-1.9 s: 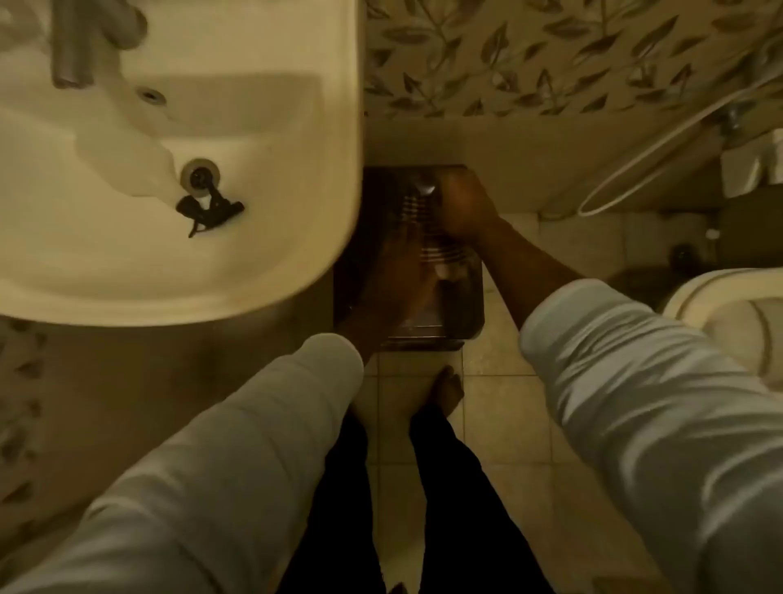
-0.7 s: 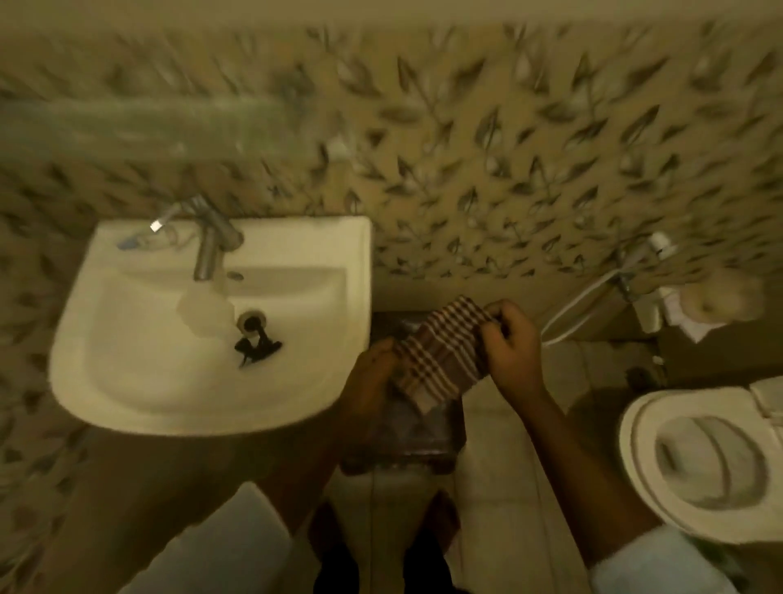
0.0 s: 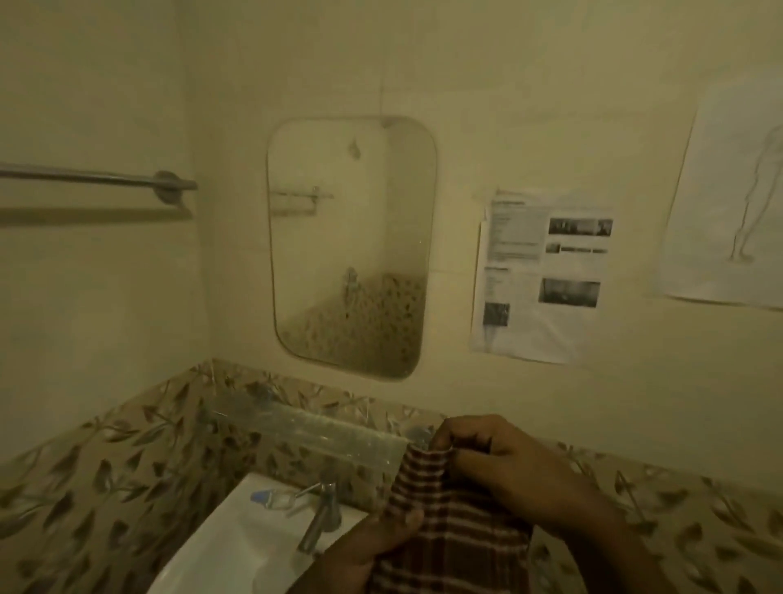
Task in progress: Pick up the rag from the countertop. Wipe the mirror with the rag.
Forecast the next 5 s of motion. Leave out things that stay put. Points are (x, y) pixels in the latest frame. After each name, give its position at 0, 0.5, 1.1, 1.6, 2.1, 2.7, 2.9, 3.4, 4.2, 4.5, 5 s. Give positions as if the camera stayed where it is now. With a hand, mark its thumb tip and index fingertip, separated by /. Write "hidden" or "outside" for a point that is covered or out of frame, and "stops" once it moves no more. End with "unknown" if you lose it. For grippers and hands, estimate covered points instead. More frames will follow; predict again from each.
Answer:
maroon checkered rag: (450, 533) (423, 460) (324, 272) (347, 172) (382, 163) (394, 185) (398, 208) (397, 223) (362, 144) (333, 135) (308, 136)
left hand: (445, 521)/(450, 511) (410, 425)/(439, 437) (321, 251)/(338, 255) (363, 151)/(347, 152) (418, 179)/(406, 142) (421, 219)/(429, 184) (418, 240)/(431, 208) (408, 256)/(422, 219) (392, 181)/(380, 128) (368, 162)/(347, 117) (349, 151)/(320, 114)
right hand: (451, 456)/(434, 472) (436, 383)/(427, 382) (450, 213)/(449, 188) (445, 183)/(442, 139) (441, 181)/(443, 140) (437, 181)/(445, 141) (441, 180)/(444, 140) (446, 184)/(440, 142) stops

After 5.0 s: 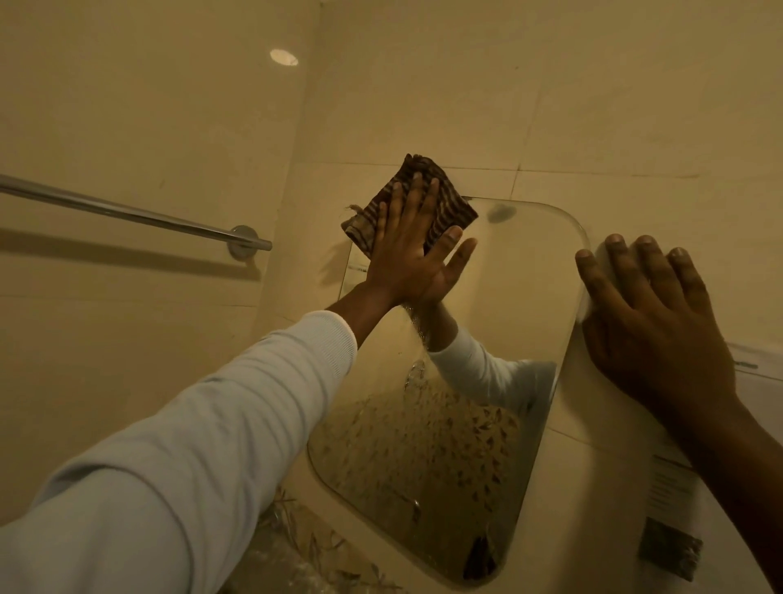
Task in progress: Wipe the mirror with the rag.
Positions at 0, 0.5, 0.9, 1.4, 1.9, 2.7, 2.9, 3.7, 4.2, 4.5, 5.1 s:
maroon checkered rag: (407, 208) (391, 214) (375, 231) (363, 262) (355, 296) (341, 359) (338, 371) (330, 407) (326, 423) (329, 407) (358, 277)
left hand: (458, 234)/(429, 186) (438, 225)/(401, 186) (419, 226)/(374, 200) (400, 264)/(359, 234) (390, 300)/(352, 264) (362, 359)/(338, 327) (362, 374)/(334, 341) (358, 418)/(328, 379) (356, 436)/(320, 395) (359, 402)/(322, 376) (395, 273)/(355, 242)

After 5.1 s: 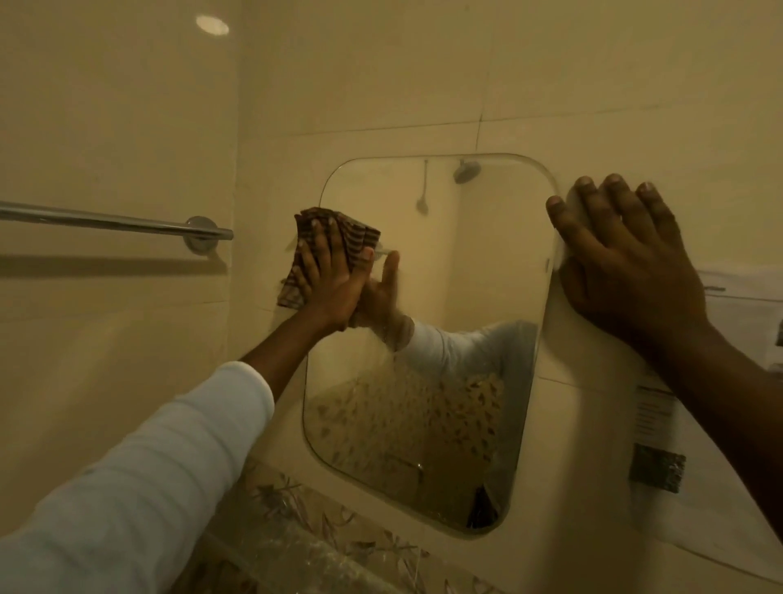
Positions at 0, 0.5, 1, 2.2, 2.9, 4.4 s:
maroon checkered rag: (329, 256) (356, 187) (470, 173) (497, 308) (484, 390) (465, 477)
left hand: (367, 247)/(320, 220) (414, 177)/(363, 147) (547, 218)/(510, 145) (545, 383)/(544, 298) (535, 469)/(524, 381) (509, 554)/(495, 468)
right hand: (569, 250)/(567, 188) (574, 246)/(586, 181) (570, 245)/(580, 188) (599, 244)/(556, 195) (591, 243)/(557, 204) (581, 241)/(557, 200)

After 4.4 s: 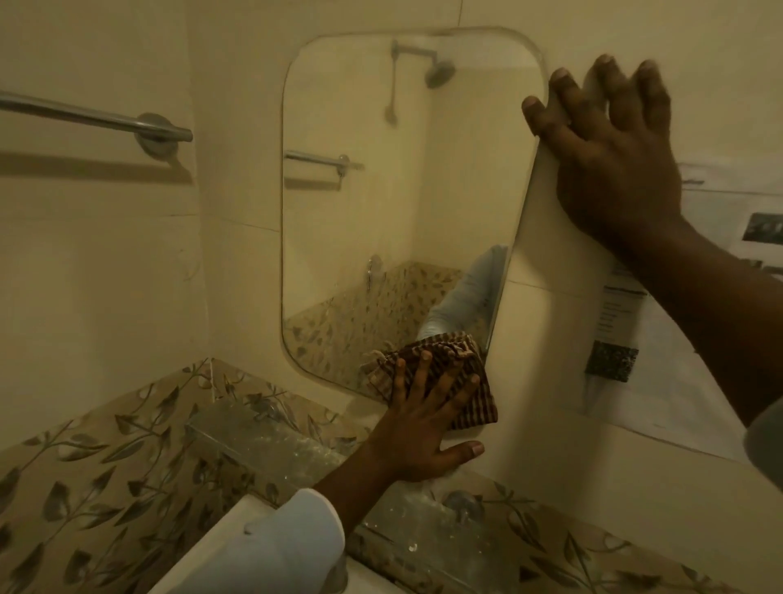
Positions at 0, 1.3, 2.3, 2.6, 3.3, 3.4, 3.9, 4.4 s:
maroon checkered rag: (438, 380) (487, 93) (436, 58) (432, 68) (381, 96) (368, 100) (348, 107) (330, 118)
left hand: (473, 441)/(466, 370) (540, 153)/(540, 69) (480, 93)/(496, 36) (472, 100)/(489, 38) (406, 85)/(399, 24) (392, 85)/(376, 25) (372, 92)/(352, 35) (348, 92)/(320, 42)
right hand: (566, 137)/(544, 88) (572, 131)/(595, 60) (537, 151)/(544, 88) stops

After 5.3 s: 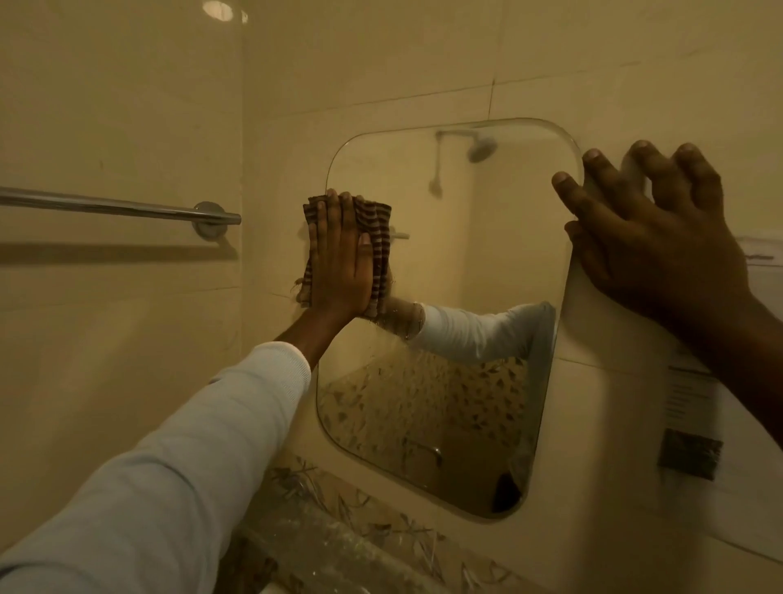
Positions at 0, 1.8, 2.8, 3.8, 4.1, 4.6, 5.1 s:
maroon checkered rag: (347, 252) hidden (500, 374) (511, 180) (498, 171) (437, 171) (407, 184)

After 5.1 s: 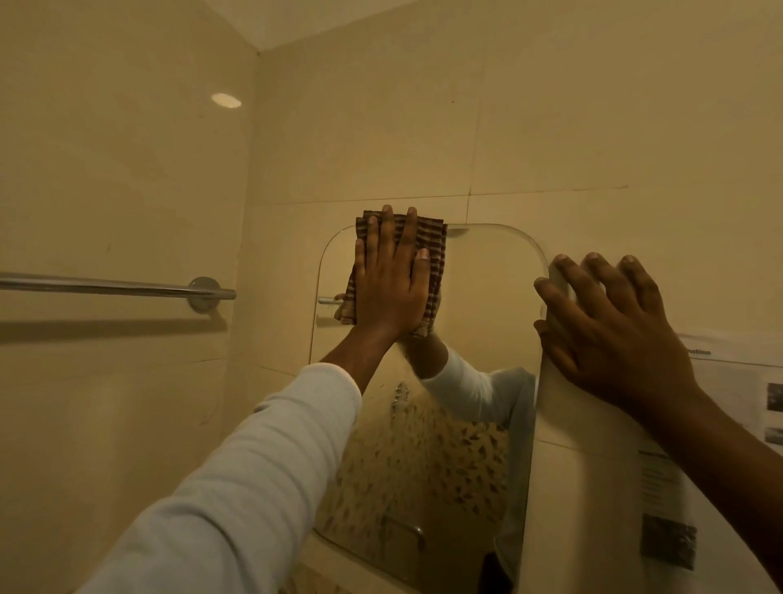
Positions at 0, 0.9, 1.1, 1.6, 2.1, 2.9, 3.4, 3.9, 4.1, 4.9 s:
maroon checkered rag: (395, 272) (361, 279) (356, 284) (350, 304) (370, 325) (424, 362) (463, 378) (486, 415) (465, 424) (367, 414)
left hand: (418, 252)/(402, 210) (380, 262)/(365, 223) (372, 262)/(350, 228) (355, 280)/(325, 260) (374, 298)/(342, 276) (444, 338)/(419, 299) (496, 382)/(492, 331) (516, 446)/(540, 405) (492, 453)/(518, 418) (387, 404)/(379, 360)

